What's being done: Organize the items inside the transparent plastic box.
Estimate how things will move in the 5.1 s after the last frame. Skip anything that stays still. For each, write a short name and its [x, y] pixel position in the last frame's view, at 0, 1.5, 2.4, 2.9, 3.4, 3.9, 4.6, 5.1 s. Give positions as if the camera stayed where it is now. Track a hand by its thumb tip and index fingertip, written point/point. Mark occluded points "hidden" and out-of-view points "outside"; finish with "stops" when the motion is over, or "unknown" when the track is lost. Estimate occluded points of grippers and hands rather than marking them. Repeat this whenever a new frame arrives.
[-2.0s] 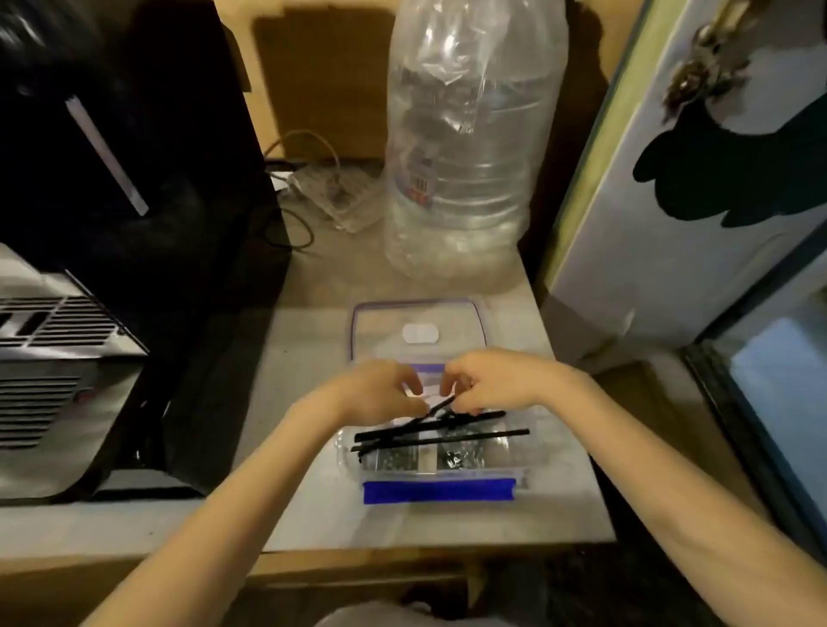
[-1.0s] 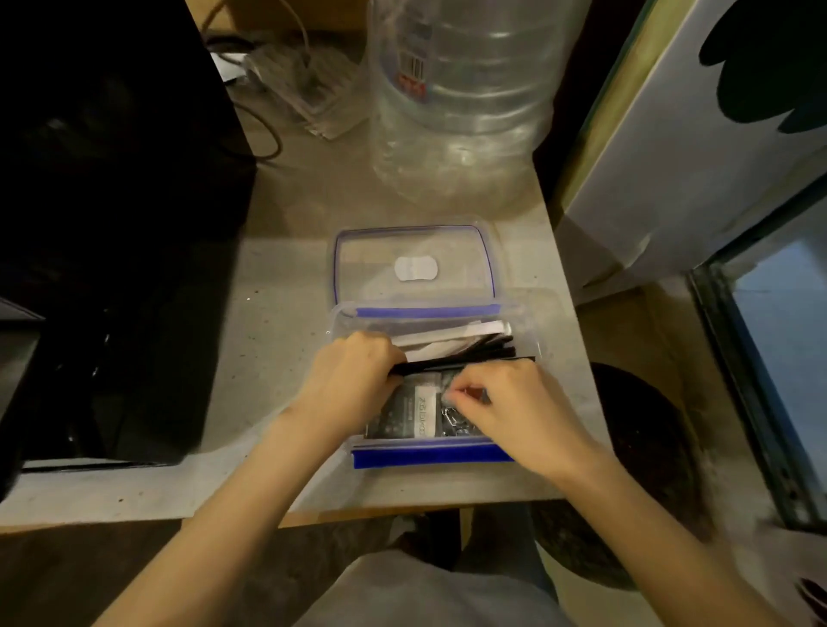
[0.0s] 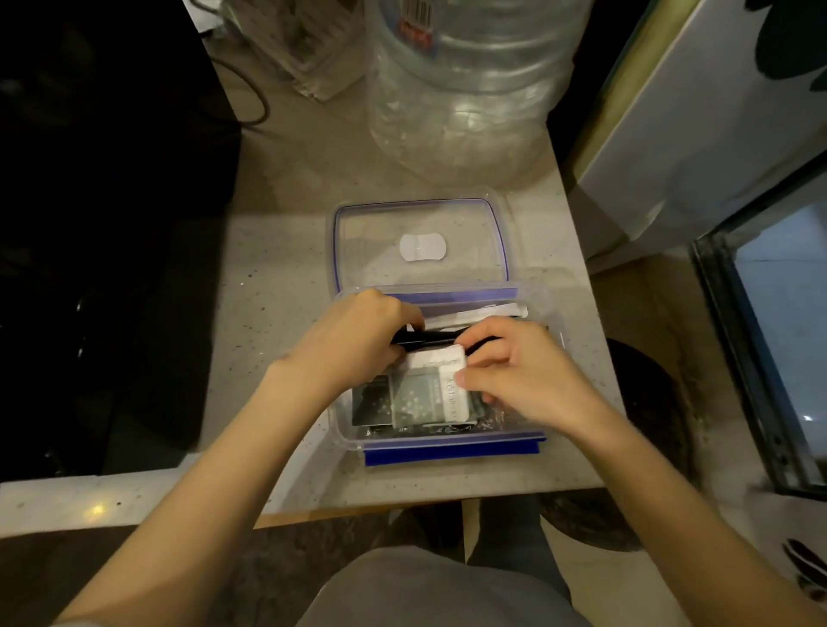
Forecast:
stack of green and white sachets: [429, 390] [488, 396] [520, 402] [516, 398] [511, 394] stops
green and white sachet: hidden [449, 377] [449, 377] [449, 377] [449, 377] [444, 377] [466, 331] [513, 383]
green and white sachet: hidden hidden hidden hidden hidden hidden [434, 384] [437, 338]
left hand: [407, 346]/[423, 328] [393, 388]/[400, 358] [479, 389]/[488, 381] [528, 392]/[532, 386] [424, 360]/[430, 361] [415, 367]/[412, 375] [417, 363]/[416, 362] [405, 322]/[411, 319]
right hand: [454, 379]/[450, 350] [487, 378]/[514, 382] [500, 352]/[480, 353] [523, 349]/[500, 351] [465, 354]/[459, 343] [437, 385]/[453, 346] [467, 317]/[475, 309] [511, 356]/[506, 348]

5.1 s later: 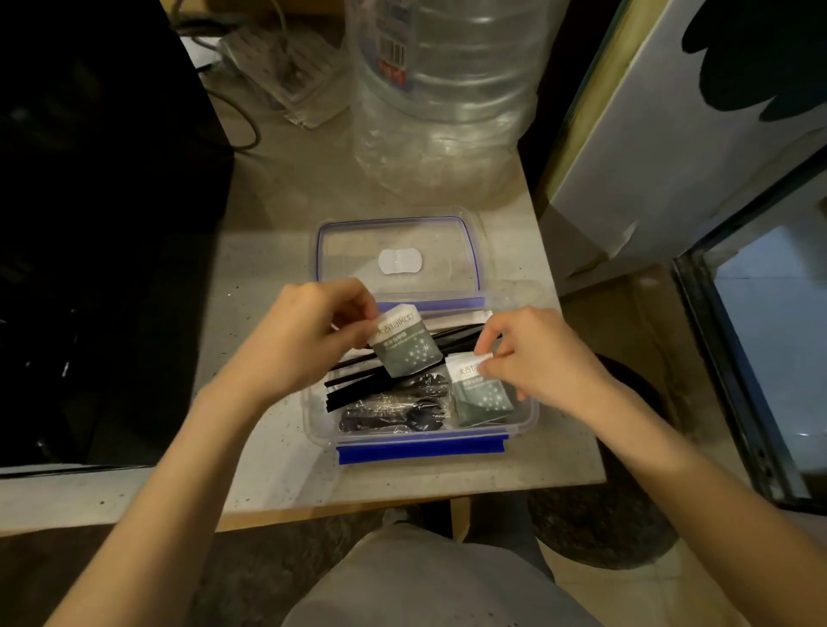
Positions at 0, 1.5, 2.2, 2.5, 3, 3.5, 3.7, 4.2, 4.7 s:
plastic-wrapped black forks: [394, 414] [407, 405] [408, 413] [409, 416] [418, 416] [408, 418] [404, 419] [395, 421] hidden
left hand: [376, 327]/[380, 324] [396, 400]/[398, 386] [394, 408]/[392, 399] [398, 405]/[394, 400] [427, 392]/[418, 387] [449, 383]/[459, 355] [440, 378]/[445, 364] [446, 371]/[457, 377] [458, 402]/[466, 396]
right hand: [478, 360]/[472, 353] [409, 412]/[415, 375] [417, 408]/[401, 384] [418, 409]/[400, 383] [462, 395]/[463, 361] [464, 394]/[468, 358] [459, 398]/[458, 353] [458, 396]/[458, 359] [461, 407]/[435, 346]

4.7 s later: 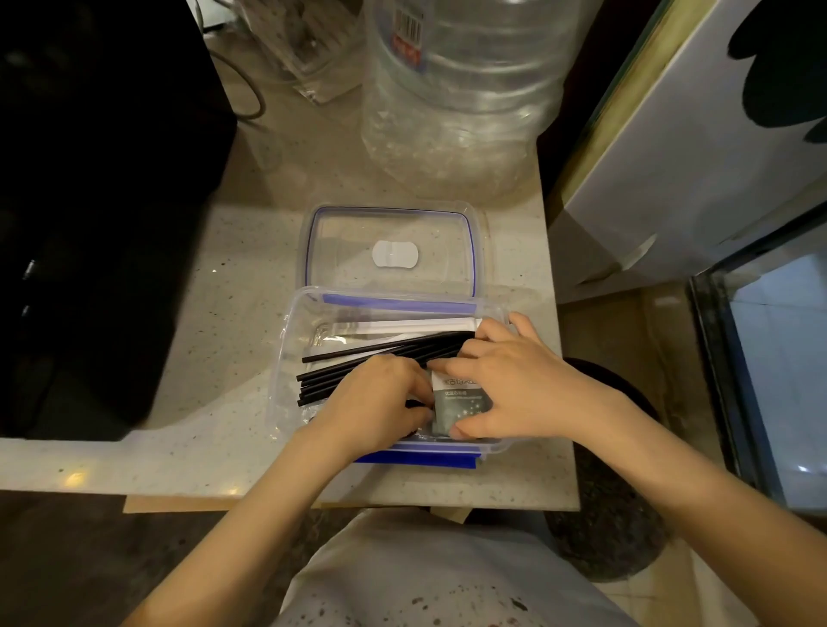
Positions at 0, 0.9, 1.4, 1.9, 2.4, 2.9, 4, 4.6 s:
bunch of black straws: [388, 359] [388, 359] [392, 363] [390, 371] [386, 375] [383, 381] [382, 384] [383, 372]
bunch of white paper-wrapped stirrers: [406, 327] [406, 327] [406, 327] [390, 336] [379, 336] [378, 341] [382, 349] [387, 336]
left hand: [434, 411]/[444, 405] [429, 410]/[432, 396] [360, 399]/[362, 371] [366, 399]/[361, 397] [368, 368]/[370, 369] [364, 373]/[362, 377] [379, 380]/[359, 404] [343, 329]/[355, 328]
right hand: [436, 417]/[418, 349] [447, 408]/[455, 383] [422, 358]/[412, 335] [413, 351]/[410, 344] [409, 339]/[400, 338] [422, 346]/[411, 343] [417, 339]/[411, 338] [417, 340]/[402, 322]

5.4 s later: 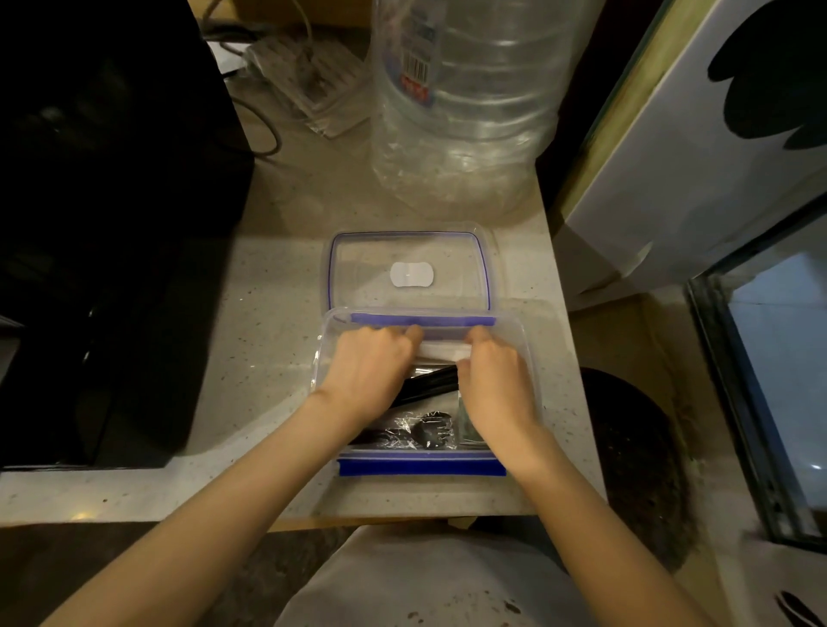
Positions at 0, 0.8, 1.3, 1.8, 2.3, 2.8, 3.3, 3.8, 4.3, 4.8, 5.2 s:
bunch of black straws: [419, 385] [419, 385] [419, 385] [419, 385] [414, 387] [414, 383] [418, 380] [423, 381] [433, 375] stops
bunch of white paper-wrapped stirrers: [430, 352] [430, 347] [422, 346] [416, 347] stops
left hand: [382, 385]/[391, 363] [372, 404]/[387, 375] [361, 356]/[369, 346] [358, 343]/[367, 337] [408, 385]/[391, 375] [389, 372]/[394, 361] [381, 372]/[382, 377] [407, 385]/[405, 364] [411, 400]/[417, 379] [390, 403]/[403, 395] [401, 399]/[403, 392]
right hand: [468, 351]/[463, 336] [471, 347]/[460, 323] [477, 372]/[466, 367] [461, 352]/[446, 343] [429, 386]/[424, 371] [441, 379]/[433, 368] [451, 377]/[434, 365] [493, 391]/[485, 369] [459, 405]/[485, 385] [463, 417]/[468, 381] [464, 418]/[471, 384]

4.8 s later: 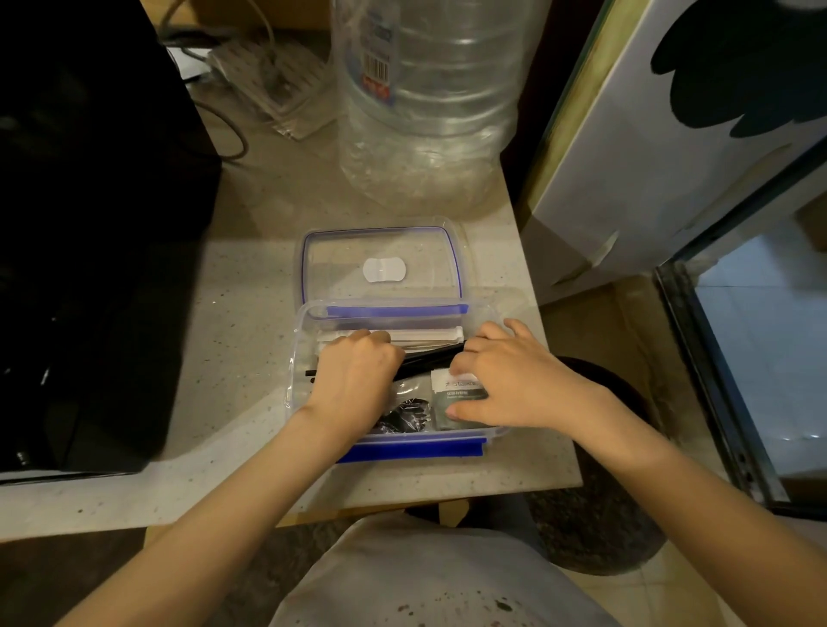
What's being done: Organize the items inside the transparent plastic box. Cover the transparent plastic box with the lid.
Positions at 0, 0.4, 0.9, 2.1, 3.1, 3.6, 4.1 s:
bunch of white paper-wrapped stirrers: [407, 339] [407, 339] [407, 339] [392, 340] [400, 342] [398, 342] [389, 344]
left hand: [368, 395]/[380, 387] [379, 391]/[379, 383] [393, 358]/[392, 356] [387, 380]/[386, 380] [368, 343]/[370, 350] [366, 349]/[368, 358] [358, 293]/[364, 285]
right hand: [438, 402]/[442, 369] [439, 403]/[445, 372] [476, 361]/[469, 360] [457, 342]/[443, 334] [453, 345]/[442, 326] [457, 343]/[440, 316] [455, 281]/[440, 274]

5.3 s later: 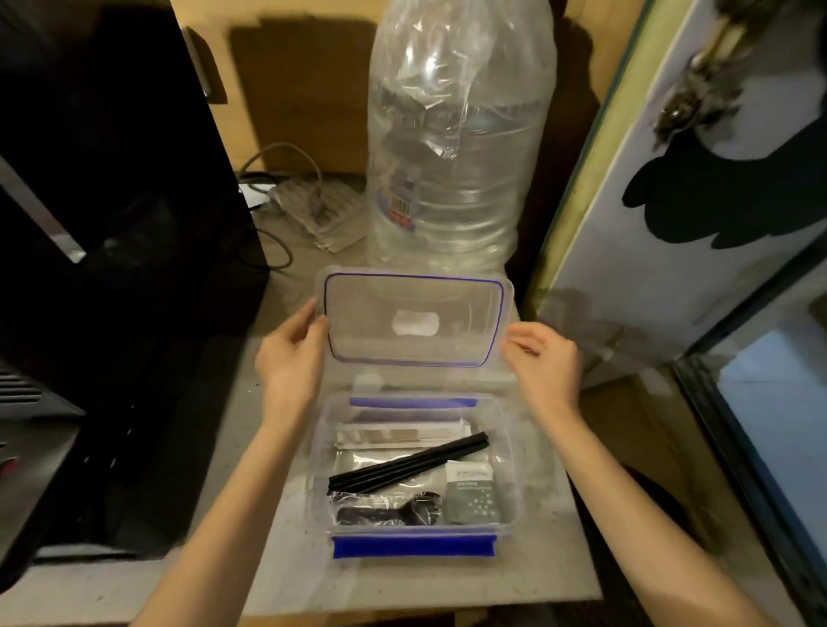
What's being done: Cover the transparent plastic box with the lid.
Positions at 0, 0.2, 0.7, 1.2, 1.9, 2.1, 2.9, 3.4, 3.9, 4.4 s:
clear plastic lid with blue seal: [415, 319] [420, 343] [422, 429] [416, 444] [408, 433] stops
left hand: [317, 315]/[311, 294] [296, 336]/[318, 315] [335, 445]/[314, 415] [325, 470]/[314, 446] [338, 475]/[349, 449] [393, 515]/[381, 472] [393, 533]/[382, 477] [391, 505]/[383, 470] [407, 391]/[378, 361] [409, 391]/[383, 371]
right hand: [508, 345]/[501, 332] [531, 355]/[520, 352] [509, 435]/[517, 417] [503, 447]/[513, 421] [484, 431]/[485, 402] [428, 522]/[431, 468] [435, 521]/[426, 455] [435, 492]/[430, 464] [409, 389]/[421, 346] [410, 387]/[424, 363]

